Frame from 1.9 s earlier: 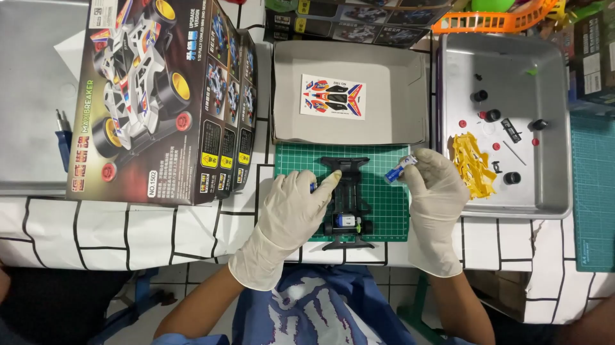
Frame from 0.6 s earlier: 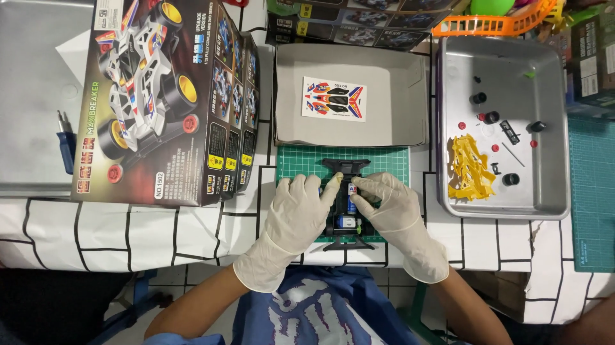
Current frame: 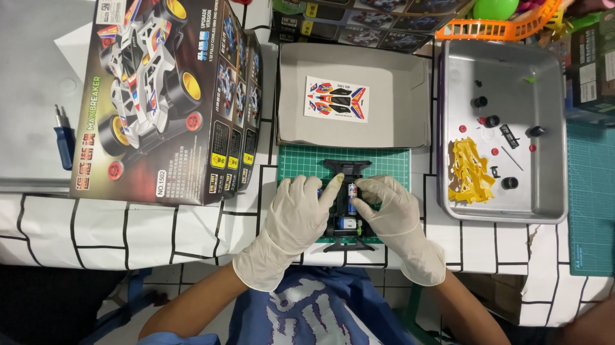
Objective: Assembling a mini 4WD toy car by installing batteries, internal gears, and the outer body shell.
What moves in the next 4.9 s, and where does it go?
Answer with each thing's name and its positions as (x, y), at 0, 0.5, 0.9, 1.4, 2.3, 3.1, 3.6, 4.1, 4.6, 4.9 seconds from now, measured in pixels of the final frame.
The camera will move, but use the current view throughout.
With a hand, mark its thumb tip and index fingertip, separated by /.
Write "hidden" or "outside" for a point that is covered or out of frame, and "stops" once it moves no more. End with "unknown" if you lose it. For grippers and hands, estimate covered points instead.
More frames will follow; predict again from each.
blue and white AA battery: (320, 192) (331, 238) (342, 283) (349, 272) (348, 198) (358, 197) (340, 210) (341, 207) (340, 201) (339, 197)
left hand: (318, 202)/(338, 176) (314, 208)/(333, 171) (347, 296)/(346, 249) (340, 273)/(342, 247) (353, 264)/(330, 206) (346, 257)/(330, 208) (346, 254)/(329, 207) (346, 256)/(329, 209) stops
right hand: (352, 202)/(357, 185) (384, 194)/(380, 185) (352, 290)/(358, 276) (356, 296)/(365, 284) (351, 185)/(354, 176) (361, 188)/(370, 177) (351, 236)/(347, 210) (342, 224)/(342, 216) (344, 214)/(343, 206) (342, 213)/(341, 204)

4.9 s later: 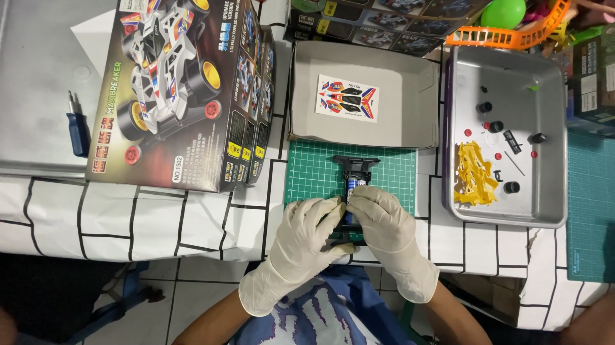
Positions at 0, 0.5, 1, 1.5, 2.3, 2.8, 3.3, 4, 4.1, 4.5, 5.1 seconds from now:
black toy car chassis: (354, 201) (354, 201) (362, 197) (363, 204) (367, 208) (365, 212) (365, 215) (364, 219) (367, 220) (367, 220) (361, 200)
blue and white AA battery: (361, 185) (361, 185) (370, 194) (372, 202) (377, 208) (373, 214) (373, 217) (372, 220) (378, 218) (378, 218) (371, 195)
blue and white AA battery: (351, 194) (353, 198) (367, 201) (371, 210) (372, 213) (364, 216) (364, 218) (362, 217) (368, 216) (368, 216) (360, 196)
blue-handled screwdriver: (77, 127) (77, 127) (77, 127) (77, 127) (77, 127) (77, 127) (80, 121) (316, 251) (356, 243) (428, 224) (418, 212)
left hand: (351, 253)/(339, 209) (351, 256)/(341, 207) (365, 214)/(350, 183) (356, 190)/(349, 180) (360, 194)/(359, 178) (86, 239)/(121, 231) (86, 133)/(70, 135) (312, 263)/(312, 248) (352, 252)/(350, 242) (391, 222)/(386, 214) (368, 200)/(348, 173)
right hand: (353, 210)/(353, 201) (359, 219)/(350, 207) (367, 201)/(378, 188) (368, 209)/(376, 194) (368, 204)/(372, 182) (373, 199)/(375, 182) (379, 196)/(375, 179) (383, 188)/(384, 189) (394, 191)/(400, 191) (419, 205)/(430, 193) (415, 205)/(407, 175)

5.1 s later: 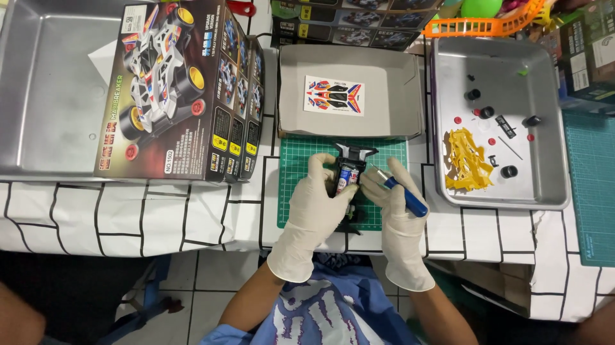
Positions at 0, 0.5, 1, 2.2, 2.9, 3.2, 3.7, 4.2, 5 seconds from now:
blue and white AA battery: (353, 179) (345, 184) (344, 188) (343, 191) (343, 192) (343, 191) (345, 192) (343, 190) (339, 185)
blue and white AA battery: (343, 181) (335, 183) (334, 185) (334, 187) (334, 188) (333, 188) (334, 188) (333, 186) (331, 184)
blue-handled screwdriver: (404, 195) (391, 186) (385, 188) (382, 190) (382, 191) (382, 191) (383, 190) (385, 191) (373, 190)
left hand: (354, 187)/(334, 163) (346, 184)/(342, 178) (347, 186)/(340, 186) (347, 187)/(340, 184) (348, 187)/(340, 186) (348, 187)/(340, 186) (347, 188)/(342, 182) (346, 187)/(343, 180) (342, 182)/(338, 170)
right hand: (398, 187)/(391, 160) (378, 176)/(369, 171) (369, 177)/(363, 174) (368, 180)/(361, 176) (367, 180)/(360, 177) (367, 181)/(361, 178) (369, 180)/(361, 176) (370, 182)/(363, 176) (388, 202)/(370, 165)

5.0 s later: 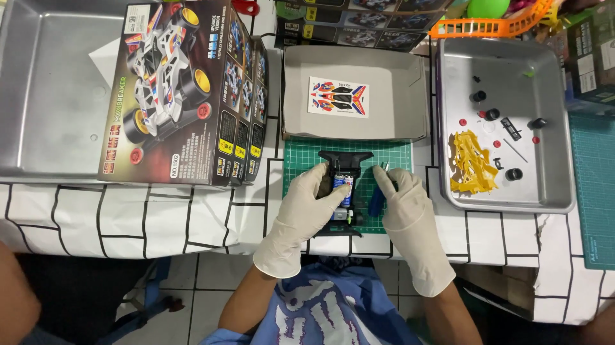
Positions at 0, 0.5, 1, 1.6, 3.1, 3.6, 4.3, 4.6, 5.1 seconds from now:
blue and white AA battery: (347, 191) (347, 196) (347, 202) stops
blue and white AA battery: (338, 189) (338, 191) (338, 194) (339, 201) (339, 199) (339, 200) (339, 197) (339, 195) (336, 202)
left hand: (348, 187)/(345, 173) (350, 188)/(337, 183) (350, 195)/(335, 184) (341, 184)/(344, 184) (326, 187)/(327, 173) (338, 185)/(340, 184) (345, 195)/(342, 178) (343, 198)/(334, 174) (337, 186)/(334, 190)
right hand: (395, 206)/(376, 169) (338, 180)/(344, 177) (362, 188)/(356, 179) (356, 188)/(352, 181) (351, 189)/(348, 179) (347, 187)/(350, 179) (351, 191)/(349, 180) (353, 191)/(351, 180) (355, 194)/(350, 187)

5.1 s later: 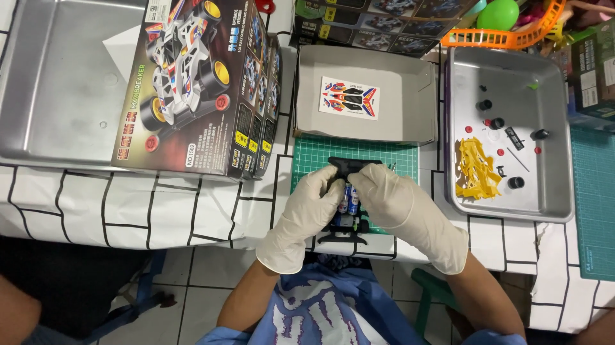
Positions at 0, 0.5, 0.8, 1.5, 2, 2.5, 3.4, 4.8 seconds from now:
left hand: (345, 184)/(342, 187) (344, 179)/(337, 190) (343, 187)/(341, 177) (348, 183)/(340, 194) (346, 180)/(344, 186) (347, 180)/(346, 180) (343, 179)/(344, 170) (354, 188)/(346, 179)
right hand: (364, 192)/(359, 185) (356, 190)/(357, 178) (357, 187)/(358, 178) (357, 182)/(357, 172) (367, 191)/(384, 158) (355, 185)/(358, 177) stops

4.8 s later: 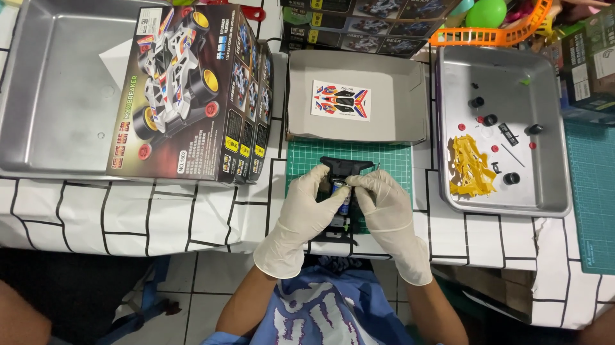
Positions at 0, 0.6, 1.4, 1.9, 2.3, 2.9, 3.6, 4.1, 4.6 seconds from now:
blue-handled screwdriver: hidden (371, 194) (374, 196) (403, 191) (386, 181) (382, 183) (379, 186) (381, 185) (388, 179)
left hand: (347, 189)/(338, 181) (350, 191)/(341, 177) (353, 210)/(339, 166) (351, 198)/(344, 178) stops
right hand: (357, 190)/(350, 181) (388, 214)/(367, 192) (381, 210)/(368, 198) (397, 192)/(403, 179) (385, 183)/(395, 174) (379, 183)/(389, 175) (376, 187)/(387, 178) (377, 187)/(387, 178) (386, 186)/(387, 171)

